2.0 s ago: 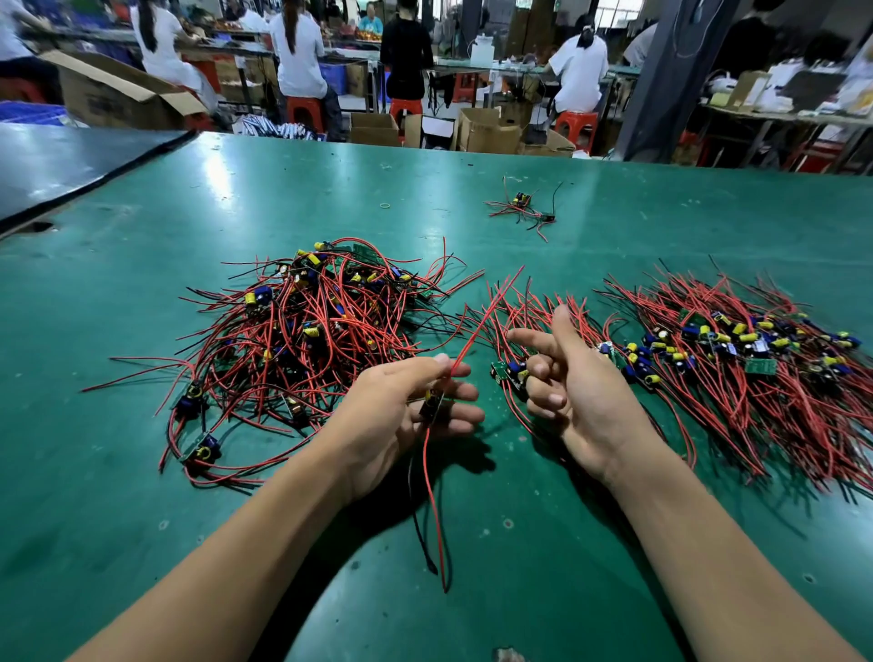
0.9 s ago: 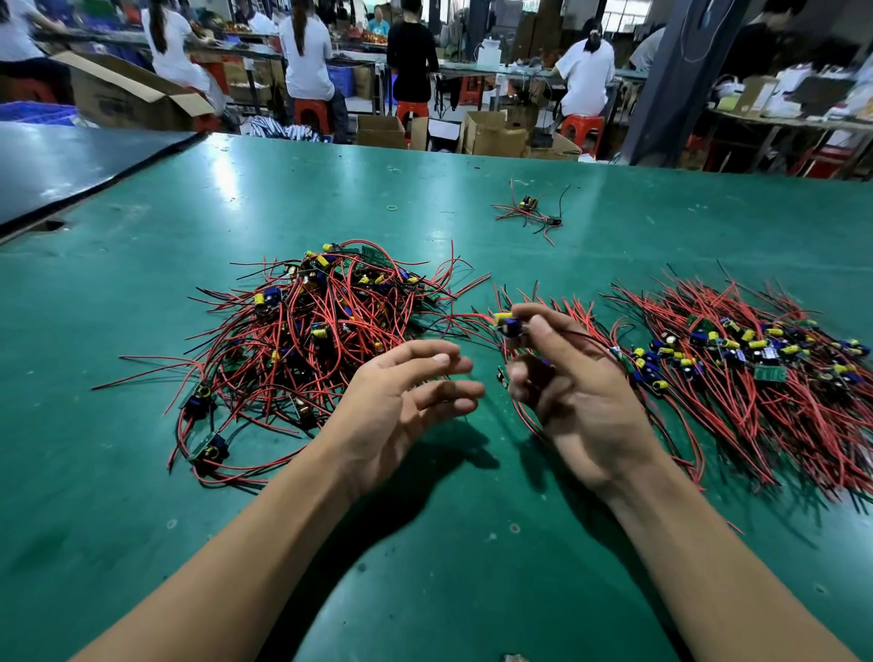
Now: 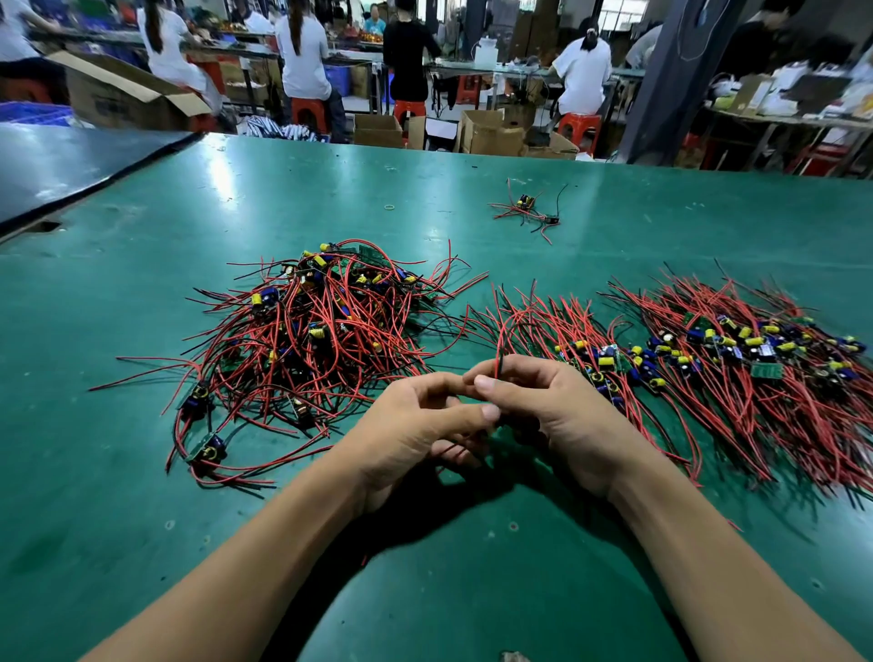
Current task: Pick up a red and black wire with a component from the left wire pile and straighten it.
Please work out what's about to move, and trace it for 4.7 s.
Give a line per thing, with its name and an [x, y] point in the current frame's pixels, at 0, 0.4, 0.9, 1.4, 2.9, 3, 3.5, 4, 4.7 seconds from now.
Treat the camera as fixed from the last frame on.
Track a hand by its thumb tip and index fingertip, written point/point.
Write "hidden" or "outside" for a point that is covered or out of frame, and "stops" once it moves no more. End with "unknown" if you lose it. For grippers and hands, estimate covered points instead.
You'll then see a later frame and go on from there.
red and black wire with small circuit board: [491, 412] [490, 409] [480, 428] [473, 437] [466, 451] [465, 449] [450, 446] [436, 438] [440, 437]
left hand: [498, 413]/[494, 400] [489, 406]/[500, 408] [484, 411]/[491, 423] [484, 414]/[481, 426] [493, 410]/[498, 421] [493, 404]/[499, 415] [484, 408]/[485, 423] [477, 399]/[481, 413] [476, 394]/[483, 410]
right hand: [470, 388]/[464, 385] [484, 361]/[486, 377] [469, 374]/[455, 385] [493, 354]/[478, 375] [521, 324]/[487, 362] [496, 332]/[468, 371] [515, 341]/[504, 382] [539, 320]/[531, 363] [510, 339]/[494, 365]

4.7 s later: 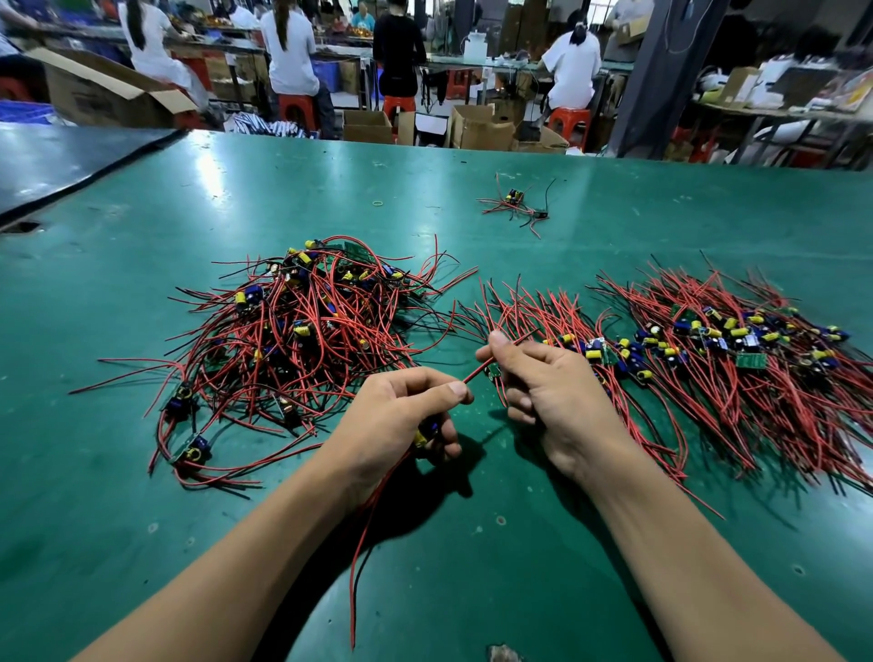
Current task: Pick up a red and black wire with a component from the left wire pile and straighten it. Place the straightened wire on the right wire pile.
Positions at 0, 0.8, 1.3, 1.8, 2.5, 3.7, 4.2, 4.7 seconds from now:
red and black wire with small circuit board: [427, 431] [426, 386] [446, 383] [525, 366] hidden hidden hidden hidden
red and black wire with small circuit board: [289, 412] [289, 412] [289, 412] [289, 412] [289, 412] [289, 412] [302, 416] [350, 401]
red and black wire with small circuit board: [194, 452] [194, 452] [194, 452] [194, 452] [194, 452] [194, 452] [259, 440] [301, 441]
left hand: [462, 388]/[469, 403] [387, 314]/[438, 337] [362, 305]/[440, 321] [446, 374]/[457, 379] [405, 379]/[384, 355] [383, 402]/[383, 359] [412, 401]/[420, 379] [416, 377]/[443, 358]
right hand: [495, 332]/[480, 358] [478, 340]/[471, 351] [426, 387]/[461, 373] [485, 351]/[494, 345] [470, 375]/[470, 360] [432, 407]/[437, 387] [436, 404]/[436, 382] [459, 379]/[463, 380]

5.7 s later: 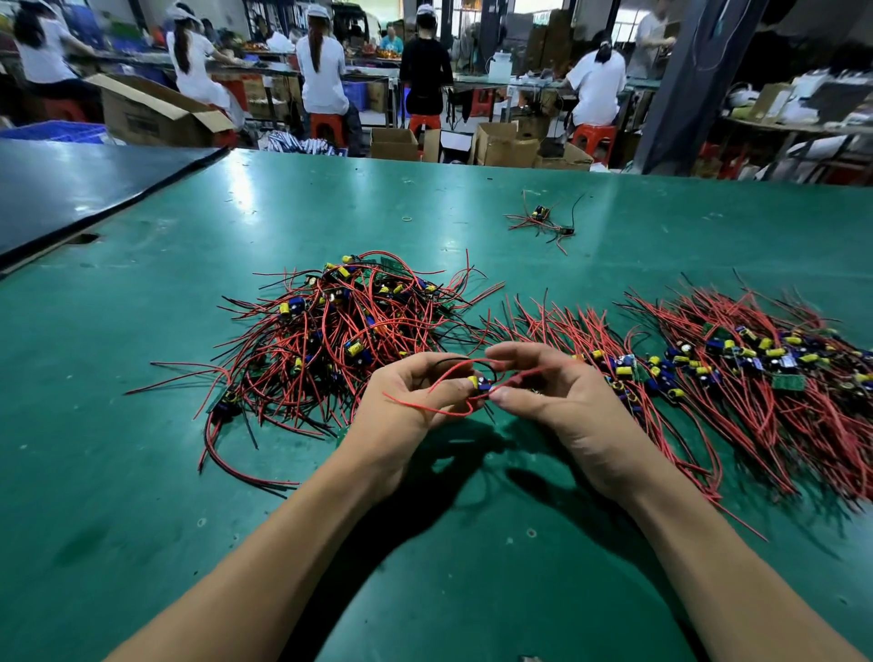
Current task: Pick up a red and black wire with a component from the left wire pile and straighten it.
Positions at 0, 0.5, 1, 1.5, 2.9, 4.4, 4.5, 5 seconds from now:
red and black wire with small circuit board: [480, 385] [498, 395] [502, 427] [500, 441] [474, 443] [471, 448] stops
left hand: [469, 387]/[470, 371] [490, 418]/[487, 383] [500, 420]/[504, 404] [498, 419]/[511, 416] [493, 407]/[496, 417] [505, 418]/[506, 427] [503, 417]/[506, 426] [506, 422]/[508, 434]

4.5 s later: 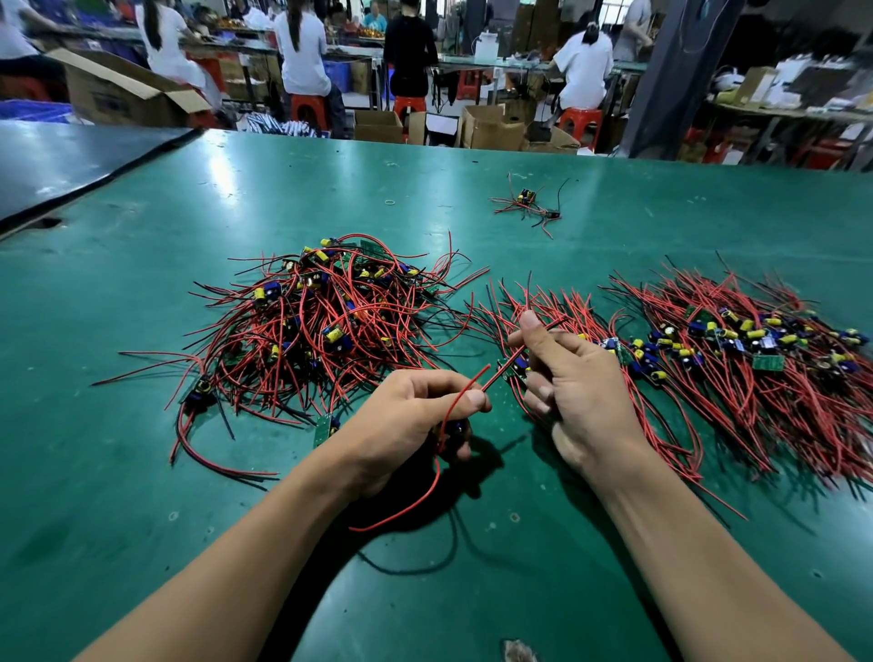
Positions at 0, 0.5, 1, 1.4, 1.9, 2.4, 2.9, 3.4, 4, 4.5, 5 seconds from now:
red and black wire with small circuit board: [452, 434] [452, 438] [441, 422] [449, 431] [453, 436] [454, 440] [444, 437] [455, 413] [442, 367] [465, 366] [488, 385]
left hand: [485, 401]/[488, 411] [488, 407]/[491, 418] [476, 393]/[476, 399] [480, 400]/[479, 407] [485, 402]/[483, 412] [490, 410]/[488, 420] [486, 417]/[482, 427] [468, 369]/[463, 377] [433, 334]/[431, 346] [457, 364]/[474, 368] [479, 390]/[475, 383]
right hand: [523, 314]/[513, 342] [545, 306]/[542, 351] [570, 287]/[510, 328] [501, 330]/[487, 352] [527, 318]/[508, 344] [548, 310]/[547, 344] [566, 302]/[549, 307] [517, 333]/[506, 333] [454, 359]/[475, 400] [480, 345]/[483, 388] [488, 336]/[486, 365]

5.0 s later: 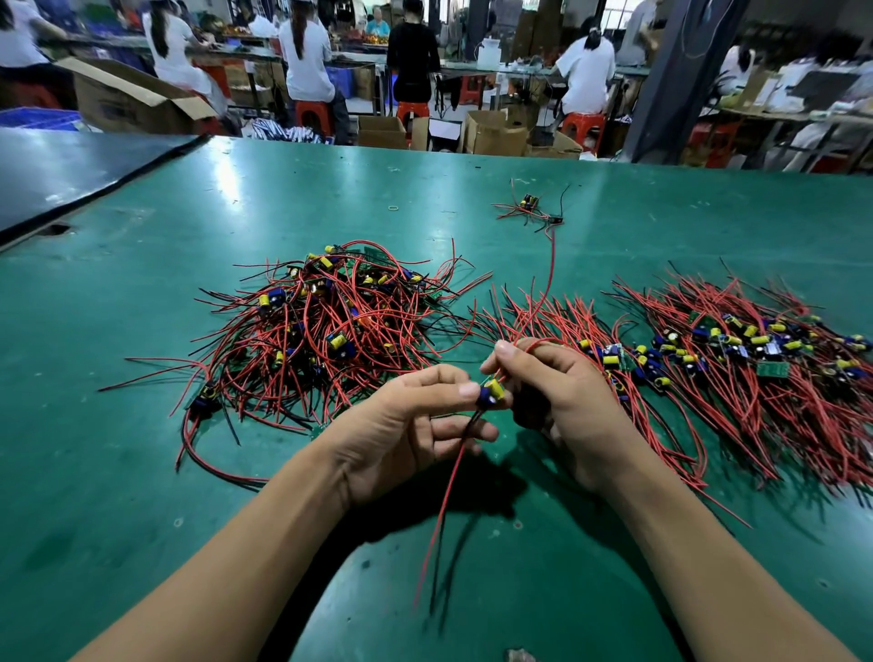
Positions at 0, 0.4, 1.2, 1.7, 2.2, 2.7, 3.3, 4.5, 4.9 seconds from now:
red and black wire with small circuit board: [491, 393] [490, 412] [465, 430] [470, 449] [443, 443] [444, 436] [456, 497] [436, 492] [437, 484]
left hand: [482, 397]/[478, 391] [483, 413]/[504, 396] [486, 407]/[490, 414] [500, 413]/[507, 422] [486, 398]/[493, 410] [489, 391]/[494, 409] [494, 390]/[502, 404] [478, 396]/[482, 415] [483, 394]/[490, 412]
right hand: [491, 344]/[488, 373] [499, 338]/[488, 370] [495, 343]/[476, 367] [513, 332]/[505, 368] [470, 365]/[453, 375] [512, 328]/[494, 346] [488, 344]/[472, 373] [464, 358]/[443, 392] [493, 337]/[464, 383]

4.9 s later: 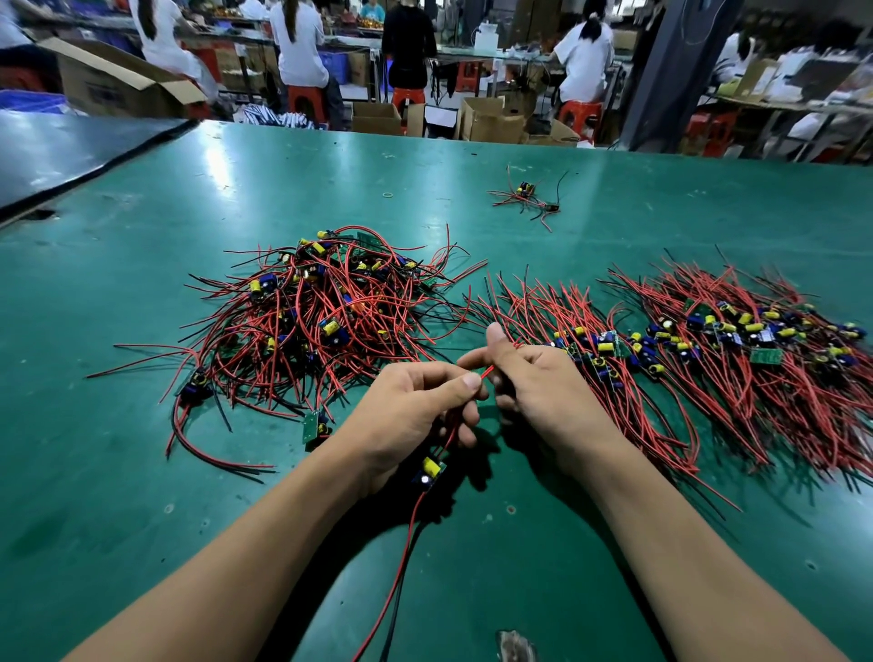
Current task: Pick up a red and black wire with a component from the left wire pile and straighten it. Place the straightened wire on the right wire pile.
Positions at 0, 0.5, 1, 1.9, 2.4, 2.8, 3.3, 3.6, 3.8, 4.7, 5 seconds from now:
red and black wire with small circuit board: [431, 470] [432, 478] [428, 466] [430, 438] [451, 402] [564, 343] hidden hidden hidden hidden hidden
red and black wire with small circuit board: [316, 429] [316, 429] [316, 429] [316, 429] [316, 429] [316, 429] [316, 429] [322, 423] [344, 417] [462, 388] [457, 356]
left hand: [477, 379]/[484, 397] [481, 384]/[487, 401] [475, 378]/[482, 396] [399, 306]/[464, 339] [385, 298]/[443, 317] [471, 394]/[484, 375] [415, 382]/[418, 368] [418, 352]/[432, 355] [418, 342]/[430, 348] [461, 367]/[459, 377] [450, 366]/[451, 348]
right hand: [488, 323]/[459, 369] [507, 317]/[468, 361] [472, 337]/[459, 372] [486, 322]/[481, 348] [440, 382]/[457, 374] [536, 332]/[534, 327] [429, 423]/[424, 387] [432, 421]/[429, 392] [437, 416]/[444, 408] [534, 304]/[524, 318] [513, 306]/[497, 348]

